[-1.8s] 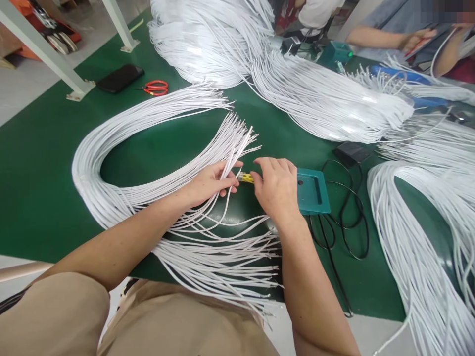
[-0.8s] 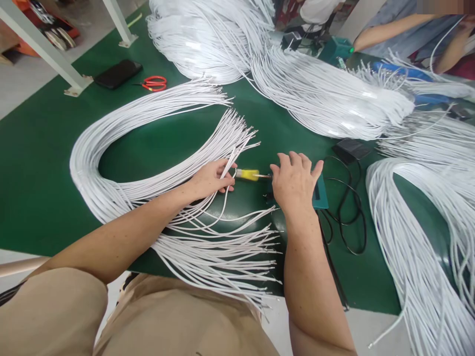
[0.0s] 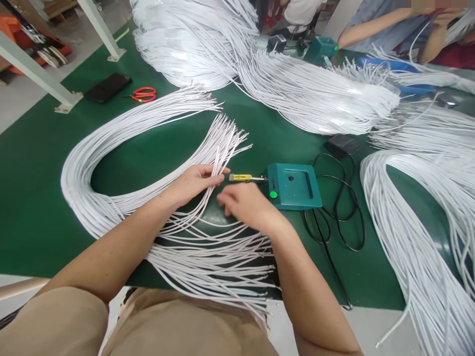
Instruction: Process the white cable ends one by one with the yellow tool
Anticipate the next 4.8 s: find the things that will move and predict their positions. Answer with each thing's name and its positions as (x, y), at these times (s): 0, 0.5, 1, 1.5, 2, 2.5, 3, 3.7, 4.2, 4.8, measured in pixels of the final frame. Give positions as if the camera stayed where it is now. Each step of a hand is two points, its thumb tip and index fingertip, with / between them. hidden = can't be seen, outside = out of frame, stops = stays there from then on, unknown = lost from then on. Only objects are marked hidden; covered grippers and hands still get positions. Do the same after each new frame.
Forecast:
white cable: hidden (223, 202) (217, 202) (219, 206) (218, 203) (218, 203) (219, 204) (219, 205) (221, 206) (222, 189)
left hand: (227, 177)/(230, 171) (232, 182)/(224, 178) (233, 180)/(222, 177) (234, 185)/(222, 180) (230, 180)/(231, 164) (231, 179)/(233, 167) (230, 180)/(230, 168) (229, 183)/(229, 170) (232, 184)/(231, 172) (227, 174)/(227, 172)
right hand: (220, 196)/(224, 212) (224, 170)/(231, 179) (231, 167)/(231, 171) (231, 162)/(232, 178) (235, 165)/(229, 170) (230, 169)/(228, 172) (235, 172)/(234, 174) (251, 180)/(247, 179) (261, 168)/(261, 162) (208, 213)/(213, 219)

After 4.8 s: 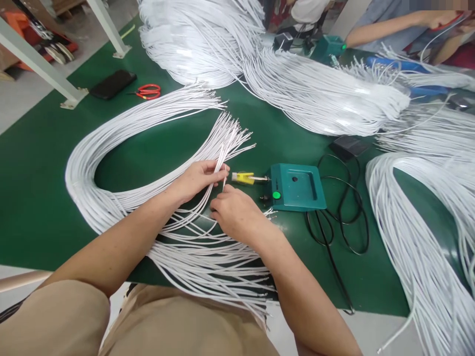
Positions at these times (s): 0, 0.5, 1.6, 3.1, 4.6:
white cable: hidden (231, 182) (224, 200) (224, 204) hidden
left hand: (230, 173)/(230, 170) (239, 188)/(234, 178) (235, 179)/(222, 174) (231, 184)/(234, 171) (238, 198)/(232, 189)
right hand: (210, 211)/(215, 218) (243, 161)/(245, 167) (235, 161)/(232, 172) (251, 179)/(248, 177) (245, 173)/(243, 178)

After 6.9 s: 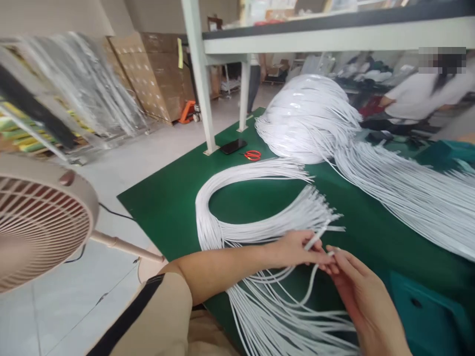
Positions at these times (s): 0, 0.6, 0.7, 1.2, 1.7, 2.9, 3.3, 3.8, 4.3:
yellow clip tool: hidden hidden hidden hidden (332, 264) (342, 268) (342, 268) hidden hidden
white cable: (311, 283) (309, 286) (310, 288) (312, 288) (304, 283) (302, 281) (307, 269) hidden hidden
left hand: (337, 264)/(318, 249) (330, 268)/(314, 262) (330, 269)/(314, 261) (336, 266)/(334, 247) (323, 261)/(320, 244) (319, 256)/(315, 237) (320, 240)/(318, 245) (329, 273)/(317, 261) (338, 265)/(316, 253)
right hand: (330, 246)/(328, 247) (347, 249)/(333, 264) (348, 251)/(335, 265) (335, 255)/(329, 257) (341, 266)/(339, 263) (346, 265)/(338, 255) (293, 296)/(295, 311) (336, 253)/(332, 250) (337, 252)/(330, 258)

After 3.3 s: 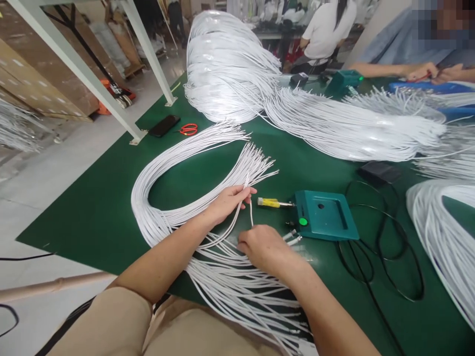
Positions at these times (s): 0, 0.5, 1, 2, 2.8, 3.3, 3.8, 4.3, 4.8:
white cable: hidden (249, 224) (252, 223) (255, 225) hidden hidden (260, 235) (255, 229) (254, 229)
left hand: (253, 188)/(256, 192) (263, 211)/(256, 205) (265, 202)/(252, 200) (262, 204)/(259, 191) unknown
right hand: (242, 242)/(247, 252) (262, 193)/(263, 192) (262, 193)/(260, 200) (262, 195)/(258, 198) unknown

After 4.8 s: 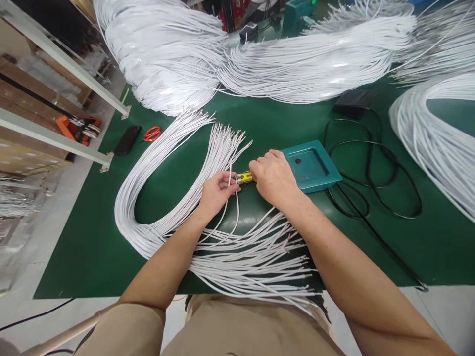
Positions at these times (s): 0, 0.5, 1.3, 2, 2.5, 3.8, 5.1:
white cable: (237, 208) (237, 209) (246, 234) (255, 215) stops
white cable: (226, 208) (225, 208) (228, 210) (235, 207) (235, 208) stops
left hand: (240, 186)/(235, 175) (238, 186)/(233, 176) (231, 177)/(234, 177) (236, 183)/(233, 183) (238, 184)/(238, 185) (235, 183)/(231, 173) (239, 188)/(237, 176)
right hand: (259, 172)/(253, 173) (272, 158)/(270, 153) (230, 205)/(236, 213) (230, 174)/(229, 179) (228, 165)/(236, 180) (256, 172)/(254, 176) (258, 171)/(255, 172)

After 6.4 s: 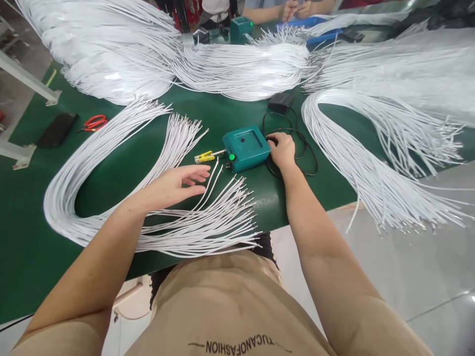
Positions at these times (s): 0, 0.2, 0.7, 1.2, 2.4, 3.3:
U-shaped bundle of white cables: (67, 220) (67, 220) (67, 220) (74, 218) (73, 190) (72, 221)
left hand: (206, 188)/(210, 170) (195, 206)/(199, 188) (170, 258)/(181, 212) (181, 251)/(184, 228) (151, 169)/(142, 157) (184, 180)/(185, 174)

